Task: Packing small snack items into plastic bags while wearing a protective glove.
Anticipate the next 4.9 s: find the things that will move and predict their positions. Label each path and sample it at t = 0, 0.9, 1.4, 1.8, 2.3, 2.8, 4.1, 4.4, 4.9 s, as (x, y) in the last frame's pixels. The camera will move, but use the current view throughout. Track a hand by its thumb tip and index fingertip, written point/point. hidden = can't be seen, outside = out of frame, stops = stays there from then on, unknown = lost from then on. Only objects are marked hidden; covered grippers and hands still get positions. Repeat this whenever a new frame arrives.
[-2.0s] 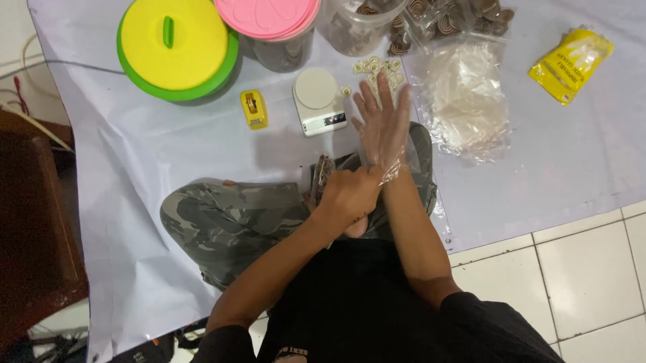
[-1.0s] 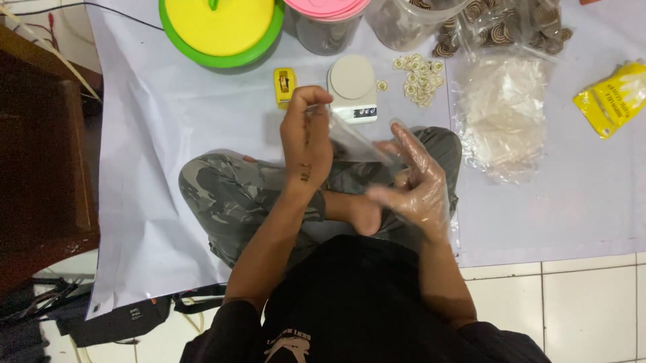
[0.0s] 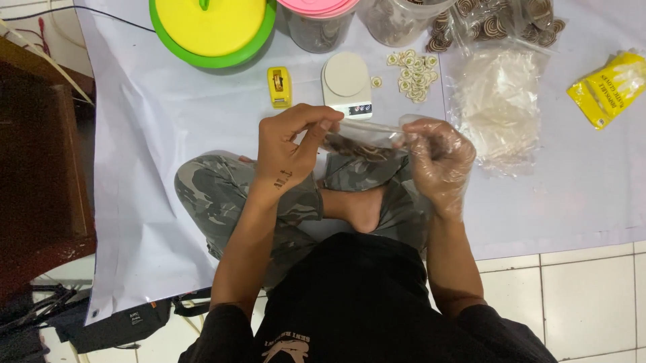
small clear plastic bag of brown spiral snacks: (363, 142) (367, 141) (361, 133) (361, 130) (355, 117) (350, 118) (354, 119) (357, 115) (346, 117)
left hand: (326, 115)/(339, 113) (333, 121)/(339, 112) (331, 122)/(338, 106) (327, 120)/(339, 96) (327, 103)/(334, 94) (323, 101)/(330, 95) (318, 102)/(331, 99) (329, 114)/(333, 99) (322, 104)/(328, 102)
right hand: (409, 131)/(403, 132) (411, 120)/(405, 117) (399, 120)/(400, 112) (406, 107)/(402, 105) (392, 106)/(393, 88) (374, 115)/(373, 102) (389, 104)/(384, 97) (390, 107)/(389, 97) (377, 115)/(377, 106)

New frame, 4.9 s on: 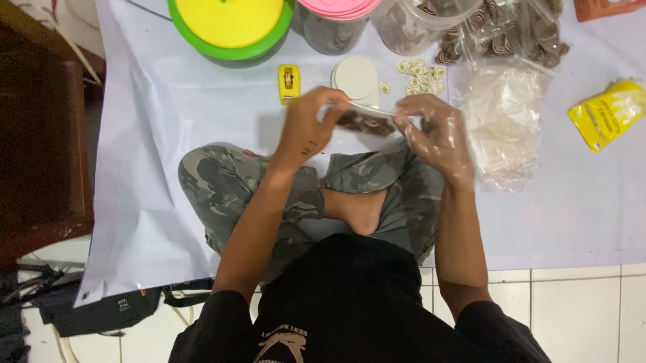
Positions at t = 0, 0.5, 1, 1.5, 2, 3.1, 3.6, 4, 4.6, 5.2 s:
small clear plastic bag of brown spiral snacks: (365, 119) (364, 142) (355, 145) (359, 144) (376, 136) (398, 151) (395, 161) (402, 158) (422, 112) hidden
left hand: (345, 103)/(350, 102) (307, 107)/(305, 98) (283, 94)/(285, 102) (285, 97)/(290, 100) (280, 108)/(286, 112) (386, 129)/(390, 107) (394, 143)/(400, 145) (398, 150)/(403, 152) (419, 103)/(411, 107) (462, 115)/(456, 103)
right hand: (396, 120)/(397, 111) (384, 145)/(383, 147) (367, 145)/(366, 156) (372, 144)/(369, 153) (389, 136)/(383, 144) (400, 146)/(389, 130) (404, 159)/(402, 151) (407, 162)/(413, 158) (493, 161)/(513, 135) (527, 163)/(516, 138)

